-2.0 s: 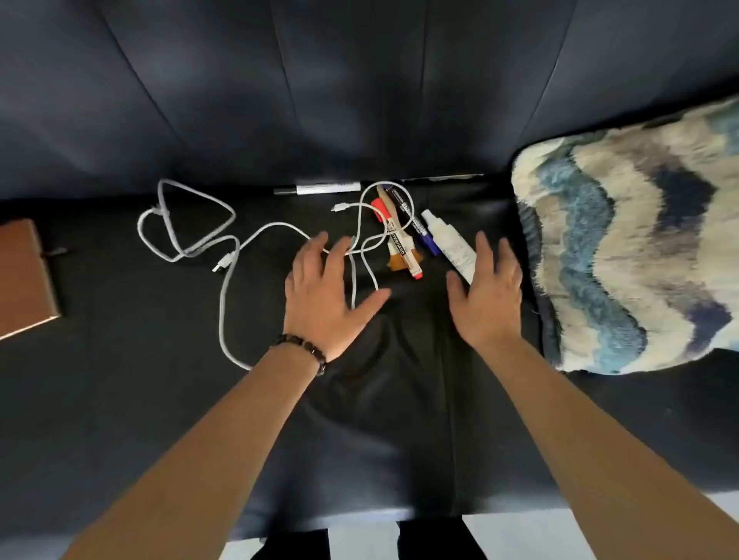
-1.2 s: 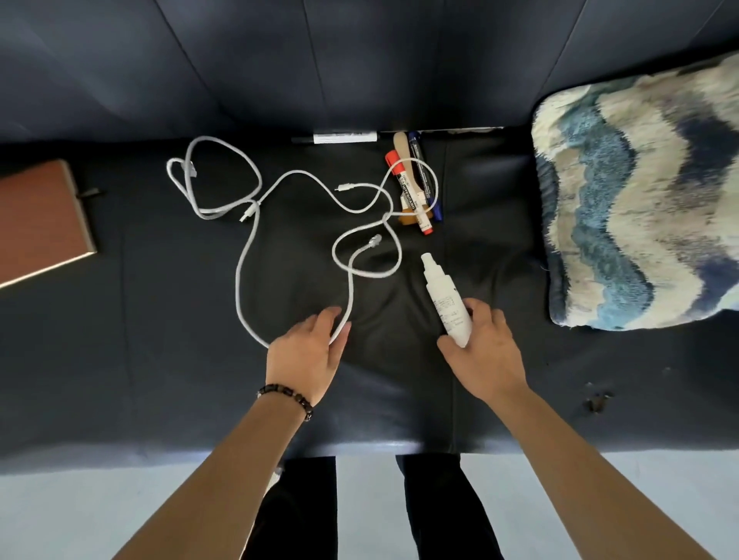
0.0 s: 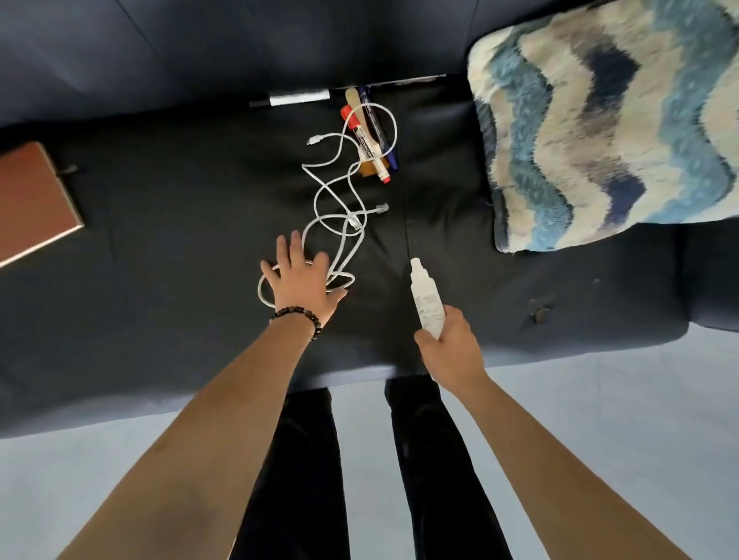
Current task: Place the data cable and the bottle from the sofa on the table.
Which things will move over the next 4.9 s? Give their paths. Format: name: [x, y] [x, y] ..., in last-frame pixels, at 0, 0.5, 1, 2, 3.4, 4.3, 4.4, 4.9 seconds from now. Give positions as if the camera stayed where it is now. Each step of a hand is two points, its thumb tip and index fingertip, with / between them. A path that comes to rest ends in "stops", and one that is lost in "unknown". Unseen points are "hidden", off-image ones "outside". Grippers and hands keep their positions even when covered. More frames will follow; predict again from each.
thick light-grey cable: [329, 254] [146, 315] hidden hidden outside outside outside outside
white spray bottle: [427, 300] [508, 349] hidden hidden outside outside outside outside
left hand: [341, 290]/[321, 266] [125, 360]/[70, 362] unknown
right hand: [422, 331]/[436, 312] [486, 395]/[506, 356] unknown

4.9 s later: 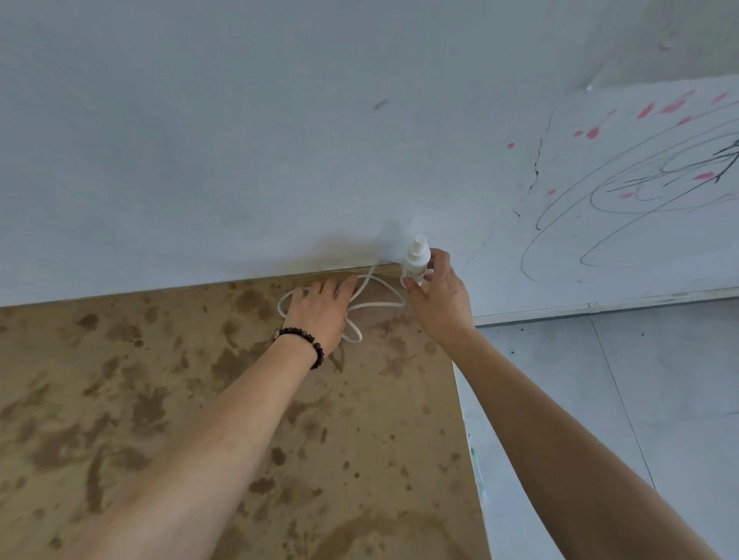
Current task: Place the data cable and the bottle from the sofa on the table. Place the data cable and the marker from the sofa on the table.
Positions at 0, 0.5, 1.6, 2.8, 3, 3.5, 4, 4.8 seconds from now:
thick light-grey cable: [358, 303] [332, 339] stops
white spray bottle: [416, 261] [403, 277] stops
left hand: [338, 314]/[348, 273] [301, 338]/[277, 281] unknown
right hand: [409, 277]/[423, 259] [420, 316]/[435, 272] unknown

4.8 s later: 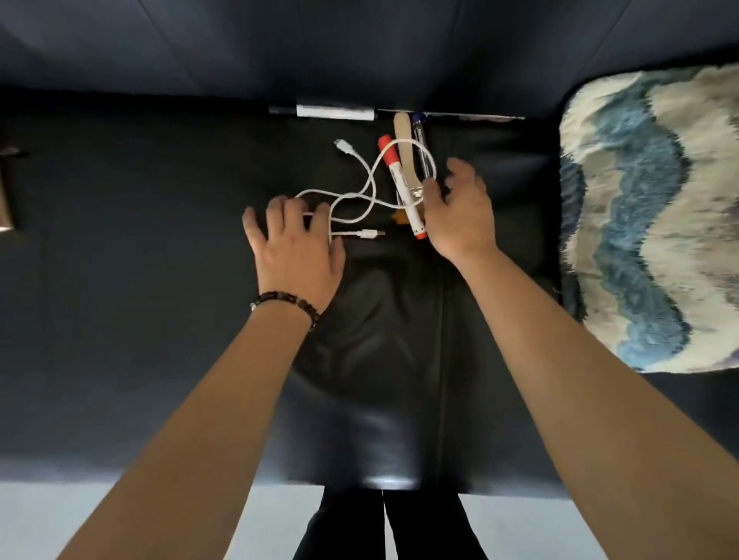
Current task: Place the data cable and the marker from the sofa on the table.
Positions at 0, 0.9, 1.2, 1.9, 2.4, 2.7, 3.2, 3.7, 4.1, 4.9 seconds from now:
thin white USB cable: [358, 194] [278, 327] hidden hidden hidden hidden hidden hidden hidden outside
blue-capped marker: [423, 148] hidden hidden hidden hidden hidden hidden hidden hidden outside
left hand: [336, 241]/[317, 214] [225, 535]/[229, 559] unknown
right hand: [428, 181]/[448, 161] [618, 452]/[594, 440] unknown

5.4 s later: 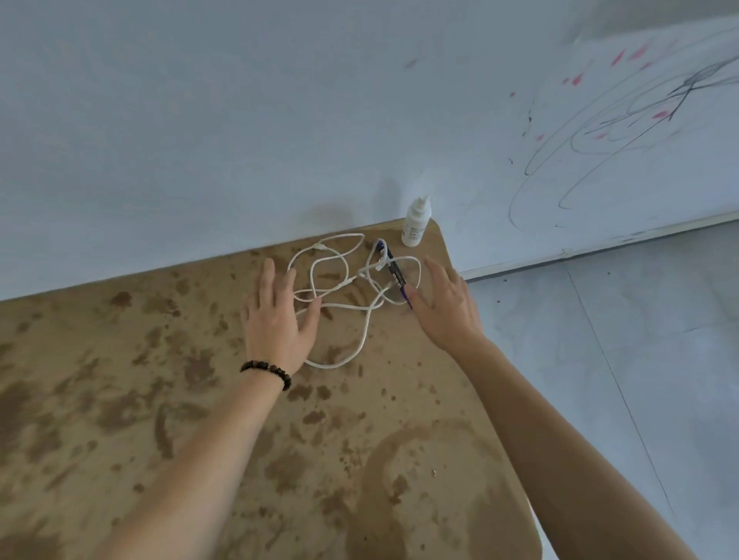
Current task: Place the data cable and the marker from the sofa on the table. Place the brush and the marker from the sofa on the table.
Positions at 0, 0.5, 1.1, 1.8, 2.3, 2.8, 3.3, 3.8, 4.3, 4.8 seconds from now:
left hand: [318, 302]/[293, 275] outside unknown
right hand: [410, 286]/[423, 259] outside/[480, 523] outside unknown

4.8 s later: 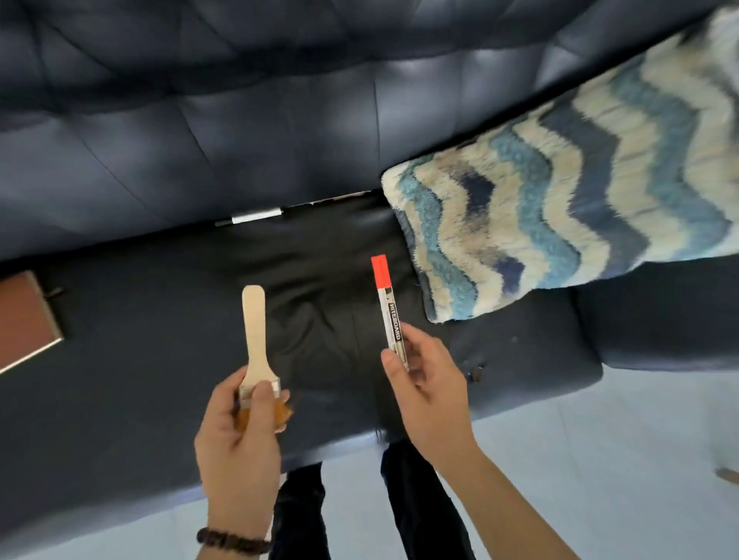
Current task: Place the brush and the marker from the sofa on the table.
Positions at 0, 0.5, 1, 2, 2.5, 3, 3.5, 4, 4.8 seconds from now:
wooden-handled paintbrush: [260, 364] hidden hidden hidden hidden hidden outside outside outside
red-capped marker: [390, 312] hidden hidden hidden hidden hidden outside outside outside

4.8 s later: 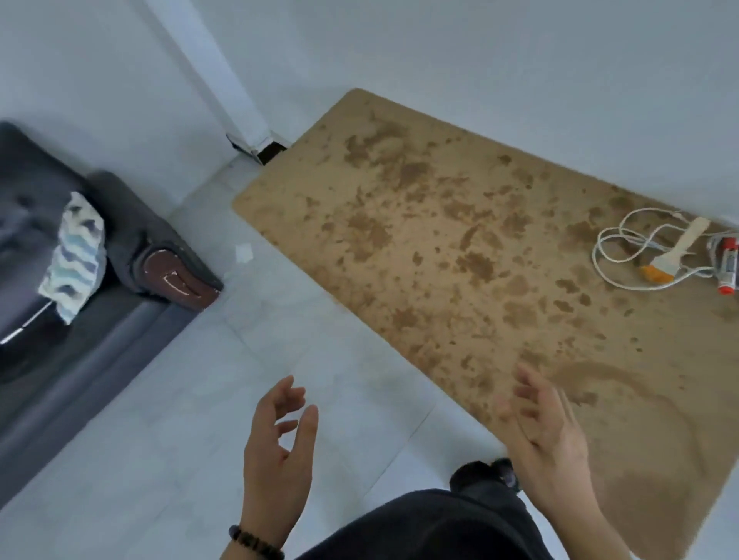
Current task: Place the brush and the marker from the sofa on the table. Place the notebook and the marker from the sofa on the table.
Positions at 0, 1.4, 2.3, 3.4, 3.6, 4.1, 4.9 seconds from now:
white marker with black cap: [10, 336] [10, 336] [10, 336] [10, 336] [7, 345] outside outside
left hand: [310, 410]/[296, 381] outside outside outside outside outside outside
right hand: [497, 403]/[510, 370] outside outside outside outside/[1, 343] outside outside

